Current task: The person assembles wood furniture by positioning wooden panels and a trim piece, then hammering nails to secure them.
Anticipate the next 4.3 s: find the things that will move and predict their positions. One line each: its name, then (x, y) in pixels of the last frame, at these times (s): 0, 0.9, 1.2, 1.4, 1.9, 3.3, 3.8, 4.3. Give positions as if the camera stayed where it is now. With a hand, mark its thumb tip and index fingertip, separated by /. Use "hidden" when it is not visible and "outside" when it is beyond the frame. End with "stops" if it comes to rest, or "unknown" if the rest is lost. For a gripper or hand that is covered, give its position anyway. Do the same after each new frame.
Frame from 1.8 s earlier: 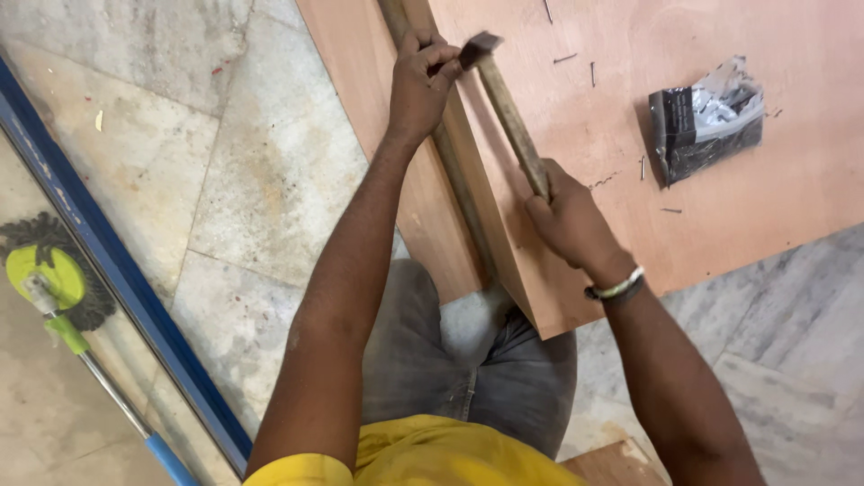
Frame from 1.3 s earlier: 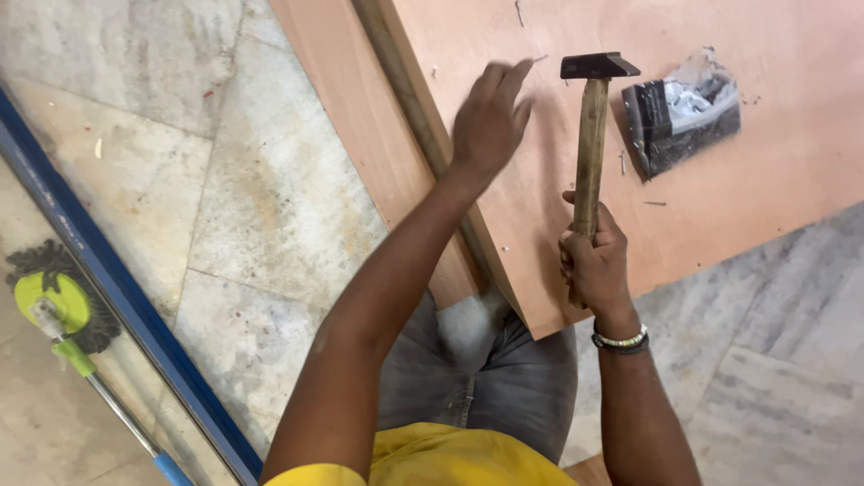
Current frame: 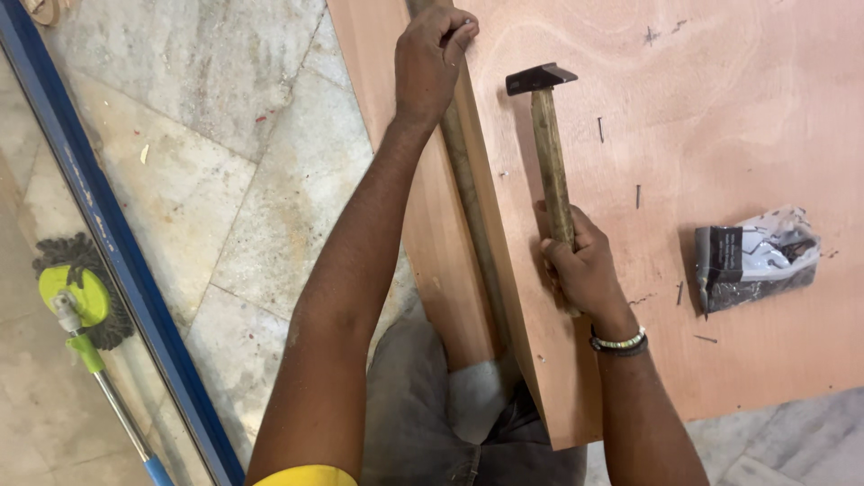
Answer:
wooden-handled hammer: (551, 165) (539, 155) (535, 90) (533, 83) (536, 85) (737, 13) (726, 20) (731, 24)
left hand: (471, 24)/(468, 24) (482, 35)/(474, 31) (483, 34)/(475, 29) (480, 38)/(471, 28) (482, 37)/(475, 28) (589, 46)/(596, 29) (592, 52)/(593, 32) outside
right hand: (548, 241)/(541, 205) (544, 231)/(537, 196) (552, 180)/(559, 126) (554, 178)/(554, 129) (558, 172)/(554, 135) (714, 92)/(730, 55) (705, 97)/(733, 58) (701, 92)/(735, 62)

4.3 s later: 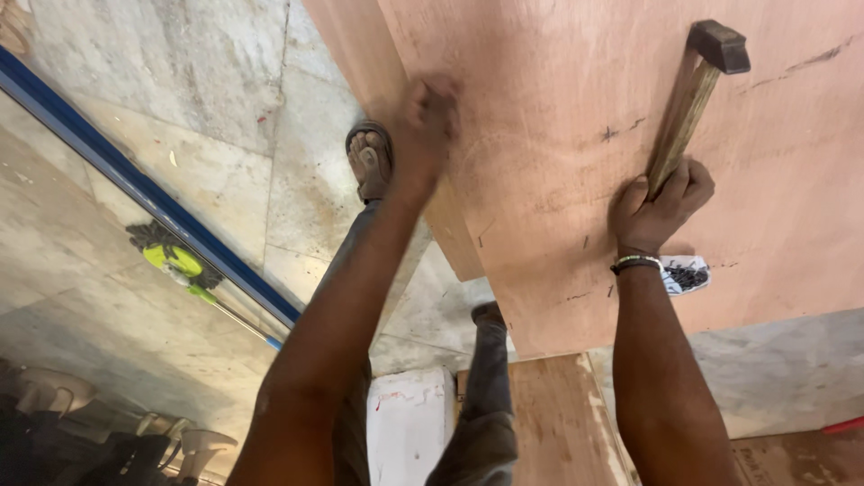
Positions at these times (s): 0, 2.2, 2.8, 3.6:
wooden-handled hammer: (687, 115) (421, 69) (449, 70) (719, 68)
right hand: (643, 181)/(679, 157) (440, 158)/(445, 96) (450, 167)/(453, 111) (636, 101)/(643, 91)

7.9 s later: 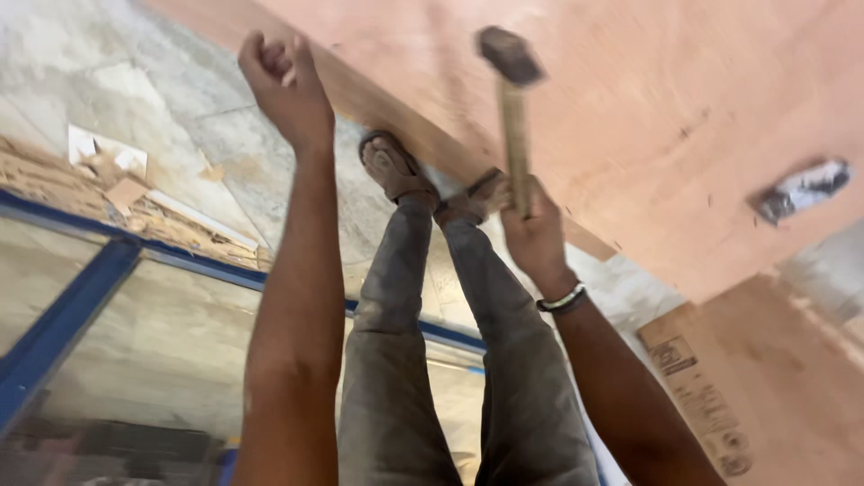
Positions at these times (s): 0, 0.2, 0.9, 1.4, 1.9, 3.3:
wooden-handled hammer: (513, 124) (645, 142) (732, 124) (703, 142) (699, 264) (703, 255)
left hand: (305, 41)/(265, 30) (434, 111)/(414, 90) outside (583, 85)/(592, 72) (673, 198)/(694, 189) unknown
right hand: (509, 202)/(505, 189) (602, 193)/(600, 186) (680, 144)/(674, 145) (679, 146)/(677, 148) (666, 253)/(670, 250) (682, 250)/(686, 254)

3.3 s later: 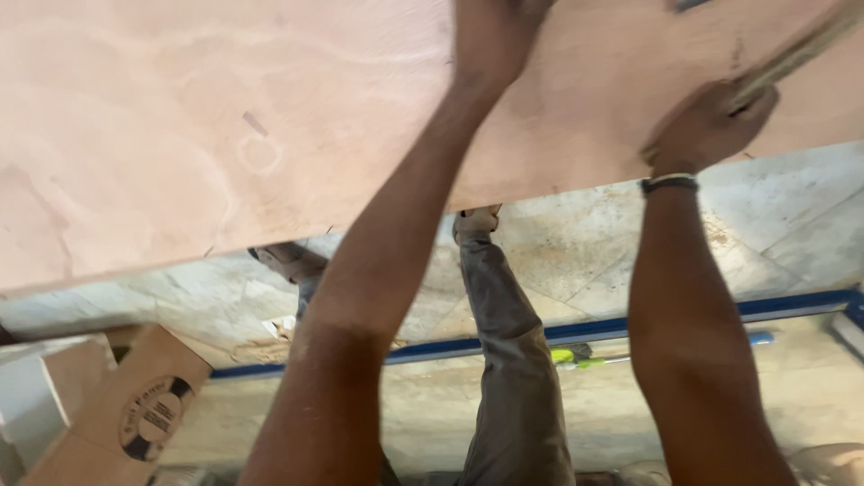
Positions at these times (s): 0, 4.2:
wooden-handled hammer: (790, 59) (251, 180)
right hand: (737, 85)/(761, 79) (296, 196)/(304, 185)

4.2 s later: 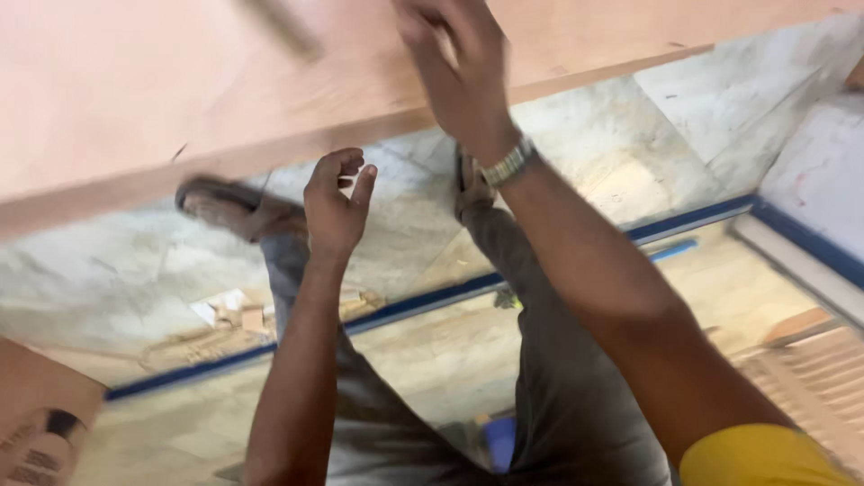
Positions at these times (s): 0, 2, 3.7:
left hand: (372, 172)/(356, 158) (138, 258)/(129, 268) (136, 266)/(130, 284)
right hand: (416, 27)/(420, 13) (285, 282)/(265, 268) unknown

